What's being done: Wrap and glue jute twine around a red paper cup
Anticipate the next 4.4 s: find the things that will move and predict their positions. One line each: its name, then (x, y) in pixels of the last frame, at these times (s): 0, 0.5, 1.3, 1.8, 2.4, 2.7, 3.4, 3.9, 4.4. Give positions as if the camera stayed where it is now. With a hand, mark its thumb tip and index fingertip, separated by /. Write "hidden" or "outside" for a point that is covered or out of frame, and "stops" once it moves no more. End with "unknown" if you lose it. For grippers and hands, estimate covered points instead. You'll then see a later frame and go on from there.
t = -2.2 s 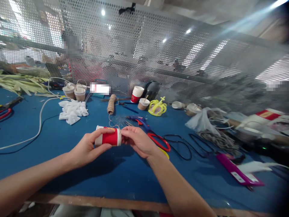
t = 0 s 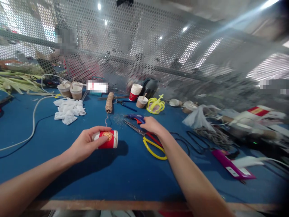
red paper cup: (107, 139) (105, 136) (101, 132) (102, 133) (102, 133) (102, 132) (104, 135) (103, 134) (102, 133)
blue hot glue gun: (139, 119) (147, 112) (139, 133) (139, 135) (140, 134) (140, 136) (141, 132) (141, 137) (141, 136)
left hand: (110, 135)/(112, 131) (109, 134)/(110, 129) (105, 130)/(106, 126) (105, 131)/(106, 127) (104, 135)/(106, 129) (104, 136)/(107, 128) (104, 139)/(108, 131) (105, 135)/(106, 129) (104, 135)/(106, 128)
right hand: (140, 123)/(142, 123) (141, 119)/(142, 120) (132, 141)/(137, 145) (133, 141)/(134, 144) (134, 140)/(136, 143) (134, 142)/(136, 146) (136, 138)/(133, 140) (136, 142)/(139, 150) (136, 142)/(138, 149)

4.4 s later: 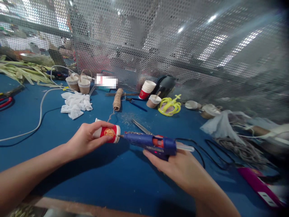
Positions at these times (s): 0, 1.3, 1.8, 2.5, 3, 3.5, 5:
left hand: (110, 135)/(112, 128) (111, 144)/(116, 136) (111, 144)/(116, 136) (110, 142)/(115, 134) (111, 140)/(114, 132) (110, 137)/(112, 129) (110, 143)/(115, 135)
right hand: (147, 148)/(149, 157) (147, 147)/(147, 152) (146, 146)/(143, 145) (147, 146)/(143, 147) (148, 149)/(149, 157) (148, 152)/(145, 158) (147, 146)/(151, 156)

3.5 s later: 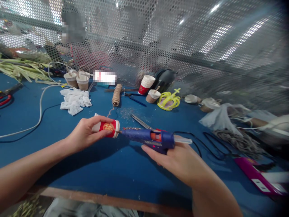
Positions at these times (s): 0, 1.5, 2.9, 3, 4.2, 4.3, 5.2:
red paper cup: (107, 128) (110, 130) (109, 130) (108, 130) (108, 136) (108, 138) (109, 135)
blue hot glue gun: (152, 137) (154, 131) (154, 116) stops
jute twine strand: (110, 113) (112, 114) (119, 116) (120, 116) (121, 122) (120, 123) (123, 121)
left hand: (110, 130)/(112, 123) (110, 137)/(115, 129) (111, 133)/(114, 121) (111, 131)/(113, 118) (114, 131)/(113, 122) (114, 132)/(113, 123) (114, 134)/(114, 124)
right hand: (147, 144)/(143, 149) (146, 138)/(149, 148) (115, 111)/(114, 112) (119, 109)/(118, 111) (119, 115)/(118, 114) (118, 115)/(117, 115) (120, 115)/(120, 115)

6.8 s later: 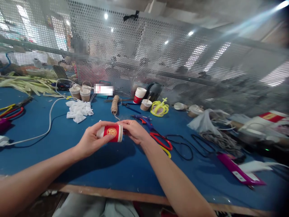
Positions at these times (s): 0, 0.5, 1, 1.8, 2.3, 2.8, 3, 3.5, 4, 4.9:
red paper cup: (111, 133) (108, 129) (112, 129) (115, 128) (115, 132) (114, 135) (115, 138) (114, 135) (111, 131) (108, 128)
blue hot glue gun: (146, 121) (146, 121) (146, 121) (146, 121) (146, 121) (146, 121) (146, 121) (146, 121) (144, 124) (139, 131)
jute twine strand: (119, 120) (114, 119) (114, 118) (116, 117) (121, 122) (117, 121) (115, 122) (113, 121) (111, 118) (110, 116)
left hand: (112, 134)/(113, 125) (112, 124)/(110, 119) (115, 119)/(114, 119) (114, 130)/(116, 120) (116, 131)/(117, 120) (117, 132)/(119, 126) (117, 135)/(122, 130) (116, 132)/(118, 131) (113, 126)/(115, 125) (111, 123)/(112, 123)
right hand: (116, 122)/(117, 126) (119, 131)/(118, 132) (121, 132)/(123, 131) (126, 123)/(126, 127) (124, 129)/(126, 132) (129, 123)/(121, 127) (127, 126)/(116, 129) (149, 111)/(145, 111) unknown

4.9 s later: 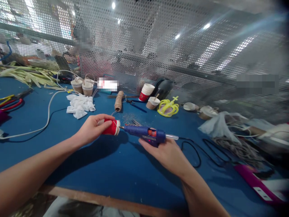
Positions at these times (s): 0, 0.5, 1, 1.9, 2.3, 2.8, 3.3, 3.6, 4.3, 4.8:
left hand: (113, 122)/(115, 121) (114, 123)/(116, 122) (115, 124)/(117, 123) (114, 124)/(116, 123) (115, 128)/(119, 126) (114, 129)/(119, 125) (114, 128)/(118, 125) (115, 127)/(118, 125) stops
right hand: (142, 138)/(139, 138) (142, 138)/(139, 140) (142, 139)/(140, 140) (143, 140)/(143, 142) (145, 138)/(142, 139) (146, 137)/(140, 137) (146, 140)/(140, 141) (147, 140)/(141, 142) (146, 142)/(141, 145) (144, 143)/(145, 148)

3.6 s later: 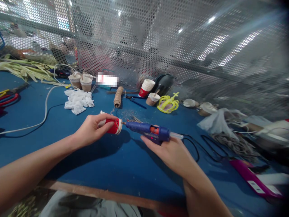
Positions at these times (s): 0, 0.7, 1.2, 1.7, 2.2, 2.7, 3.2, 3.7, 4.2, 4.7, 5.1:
blue hot glue gun: (151, 130) (150, 133) (149, 134) (152, 132) (153, 129) (151, 128) (152, 130) (150, 133) (153, 130) (159, 118) (158, 108)
left hand: (114, 123)/(117, 121) (113, 121)/(116, 120) (113, 121)/(116, 119) (114, 123)/(117, 120) (113, 126)/(118, 122) (113, 129)/(119, 125) (114, 124)/(118, 122) (113, 120)/(115, 118) (113, 122)/(117, 119) (113, 125)/(117, 121) (114, 121)/(116, 118)
right hand: (146, 136)/(140, 138) (146, 138)/(140, 140) (143, 138)/(144, 143) (146, 137)/(142, 138) (146, 134)/(144, 136) (145, 132)/(145, 136) (146, 134)/(141, 132) (145, 138)/(142, 139) (145, 136)/(146, 141) (148, 125)/(153, 132) (154, 106)/(154, 114)

